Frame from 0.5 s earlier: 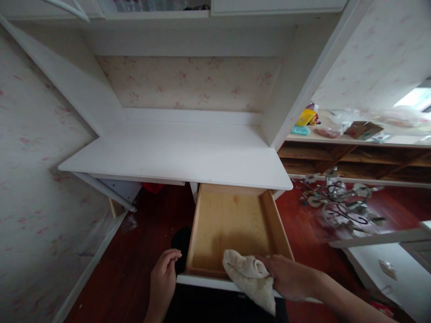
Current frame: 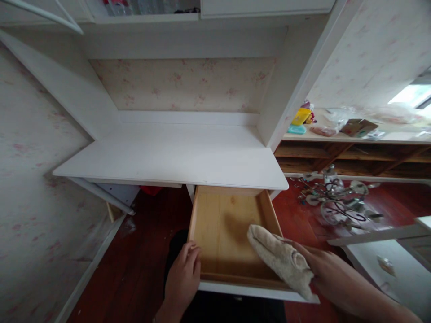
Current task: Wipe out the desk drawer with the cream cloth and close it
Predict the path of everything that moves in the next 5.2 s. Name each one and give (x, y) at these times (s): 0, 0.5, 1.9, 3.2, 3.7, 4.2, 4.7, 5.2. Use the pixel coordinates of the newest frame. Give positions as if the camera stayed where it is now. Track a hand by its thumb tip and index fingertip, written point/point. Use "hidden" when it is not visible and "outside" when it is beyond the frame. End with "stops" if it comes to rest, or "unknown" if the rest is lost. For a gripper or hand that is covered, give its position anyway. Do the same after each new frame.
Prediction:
cream cloth with dark print: (281, 259) (269, 220) (203, 240) (201, 242) (283, 237) (306, 254) (262, 221) (247, 200)
wooden drawer with white front: (237, 239) (239, 241) (234, 217) (236, 219) (231, 217) (234, 200) (231, 194) (231, 194)
left hand: (196, 257)/(201, 251) (198, 257)/(203, 255) (168, 246)/(172, 241) (179, 245)/(174, 229) (188, 238)/(177, 218) (198, 200)/(199, 188) (201, 184)/(207, 175) (191, 169)/(190, 164)
right hand: (316, 275)/(282, 245) (280, 228)/(261, 221) (194, 256)/(189, 237) (190, 258)/(183, 244) (305, 256)/(294, 236) (312, 252)/(305, 240) (271, 217)/(263, 213) (254, 196)/(250, 192)

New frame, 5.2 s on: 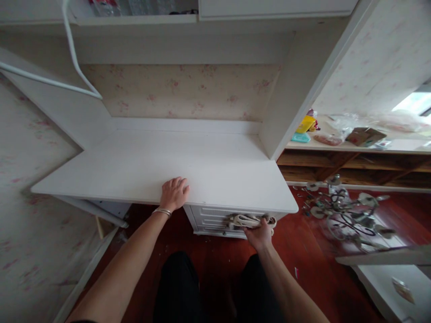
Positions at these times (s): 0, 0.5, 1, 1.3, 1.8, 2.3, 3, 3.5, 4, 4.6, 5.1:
cream cloth with dark print: (251, 222) (252, 223) (240, 216) (200, 214) (213, 222) (219, 219) (230, 215) (198, 218) (257, 224) (216, 214) (200, 220)
right hand: (259, 218)/(253, 212) (257, 217)/(255, 213) (242, 213)/(241, 207) (206, 208)/(203, 203) (214, 217)/(214, 214) unknown

